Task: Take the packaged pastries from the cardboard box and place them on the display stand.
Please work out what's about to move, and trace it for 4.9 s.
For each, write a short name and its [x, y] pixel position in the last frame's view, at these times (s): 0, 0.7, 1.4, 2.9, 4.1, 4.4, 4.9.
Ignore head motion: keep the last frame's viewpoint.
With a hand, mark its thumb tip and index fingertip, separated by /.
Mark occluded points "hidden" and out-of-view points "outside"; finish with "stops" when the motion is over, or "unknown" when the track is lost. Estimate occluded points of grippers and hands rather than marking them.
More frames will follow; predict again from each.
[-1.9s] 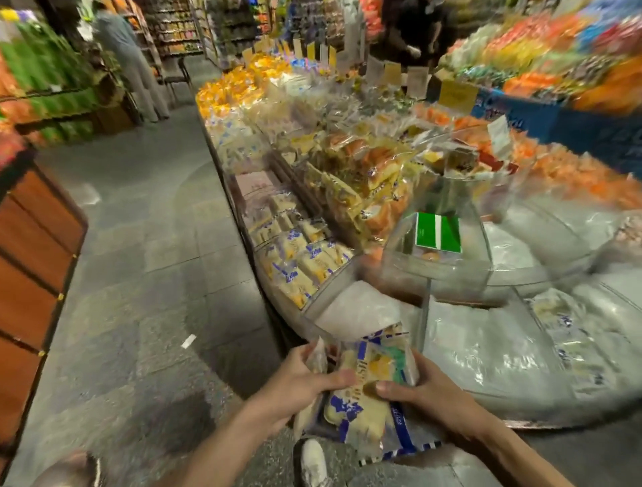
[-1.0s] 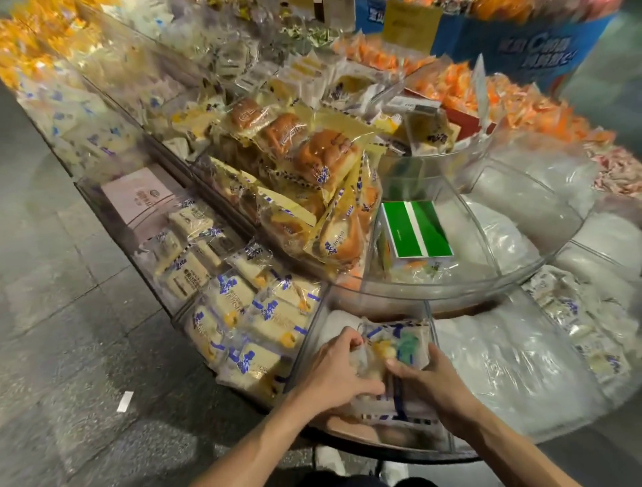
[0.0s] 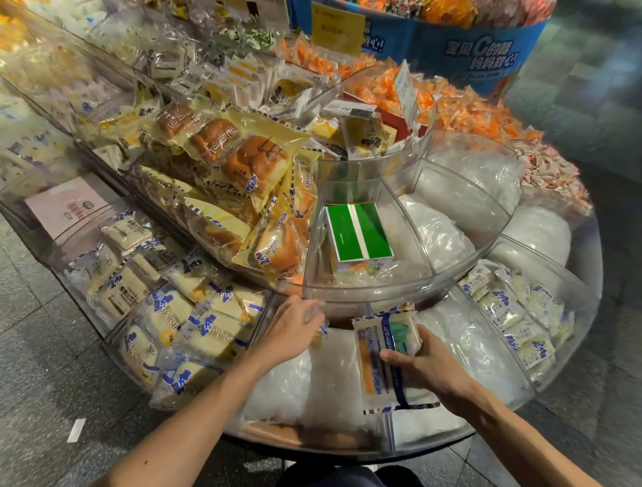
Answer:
yellow pastry packet with blue logo: [317, 329] [297, 328] stops
small pale pastry packet: hidden [375, 326] [544, 275] [557, 290] hidden hidden hidden
toast bread packet with blue stripe: [393, 362] [434, 376] [590, 317] [449, 351] outside outside outside
toast bread packet with blue stripe: hidden hidden hidden [474, 334] [125, 383] [94, 320] [91, 264]
left hand: [322, 309]/[325, 301] [357, 276]/[377, 296] [525, 295]/[501, 264] [418, 372]/[422, 334] outside/[15, 477] outside/[4, 365] outside/[3, 285]
right hand: [382, 356]/[390, 335] [421, 366]/[426, 339] [569, 312]/[557, 300] [471, 300]/[452, 307] [144, 373]/[115, 403] [112, 310]/[78, 321] [98, 268]/[84, 275]

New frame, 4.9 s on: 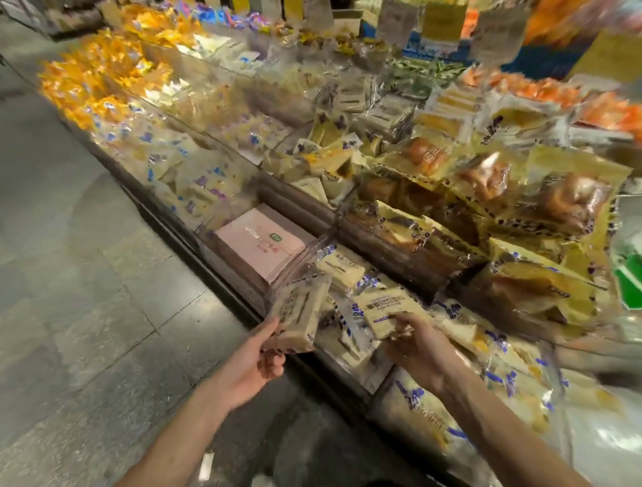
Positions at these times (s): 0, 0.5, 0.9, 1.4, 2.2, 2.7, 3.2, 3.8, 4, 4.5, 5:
toast bread packet with blue stripe: [299, 313] [297, 283] [307, 297] [298, 290] [305, 301] stops
toast bread packet with blue stripe: [389, 311] [397, 294] [389, 291] [376, 293] [353, 336] [346, 327] hidden hidden hidden hidden hidden
left hand: [284, 324]/[298, 332] [296, 278]/[298, 276] [305, 283]/[305, 275] [332, 266]/[332, 266] [293, 301]/[306, 285] [329, 280]/[332, 276] outside unknown
right hand: [394, 315]/[389, 324] [396, 294]/[389, 296] [386, 287]/[385, 285] [359, 293]/[361, 294] [315, 313]/[329, 311] [328, 308]/[339, 317] outside unknown

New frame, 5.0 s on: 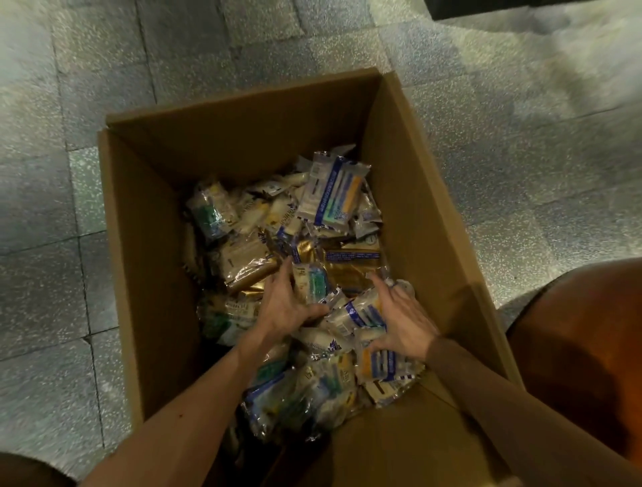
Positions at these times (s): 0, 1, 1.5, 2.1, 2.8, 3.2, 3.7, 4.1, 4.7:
toast bread packet with blue stripe: [311, 285] [308, 329] outside hidden hidden hidden hidden hidden hidden
toast bread packet with blue stripe: [359, 313] [381, 365] outside hidden hidden hidden hidden hidden hidden
left hand: [335, 310]/[293, 256] [310, 326]/[308, 304] outside unknown
right hand: [363, 351]/[371, 269] [380, 391]/[386, 345] outside unknown

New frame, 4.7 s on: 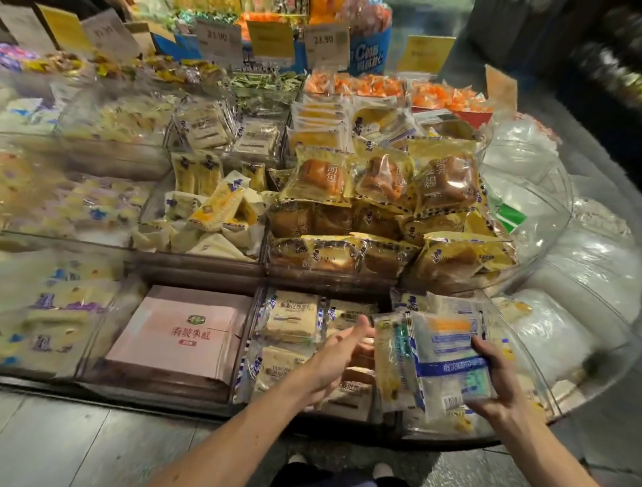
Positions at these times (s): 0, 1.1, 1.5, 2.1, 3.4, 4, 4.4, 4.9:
toast bread packet with blue stripe: [449, 363] outside outside [633, 297] [444, 344] [422, 335] [417, 326] [315, 315]
small pastry packet with teal patch: [394, 362] [551, 337] [555, 295] [523, 296] [529, 296] stops
toast bread packet with blue stripe: hidden outside outside outside [375, 344] [345, 317] [353, 319] [356, 315]
left hand: [377, 319]/[380, 333] [549, 322]/[526, 305] [539, 292]/[547, 288] [530, 302]/[515, 293] [379, 348]/[370, 343] [337, 316]/[325, 310] [349, 300]/[330, 294] [330, 314]/[314, 285]
right hand: [484, 364]/[452, 340] outside outside outside/[628, 287] [435, 335]/[420, 348] [422, 330]/[414, 341] [415, 327]/[406, 330] [310, 366]/[312, 299]

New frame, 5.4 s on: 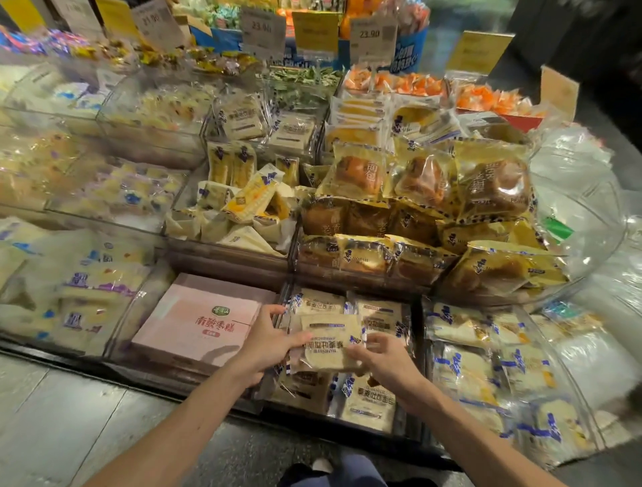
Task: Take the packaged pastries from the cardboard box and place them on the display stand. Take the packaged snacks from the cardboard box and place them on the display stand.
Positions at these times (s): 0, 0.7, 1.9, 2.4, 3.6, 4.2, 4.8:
toast bread packet with blue stripe: [327, 342] [317, 309] hidden hidden hidden hidden hidden
left hand: [319, 334]/[290, 311] [313, 302]/[303, 289] unknown
right hand: [344, 348]/[353, 345] [328, 327]/[332, 322] unknown

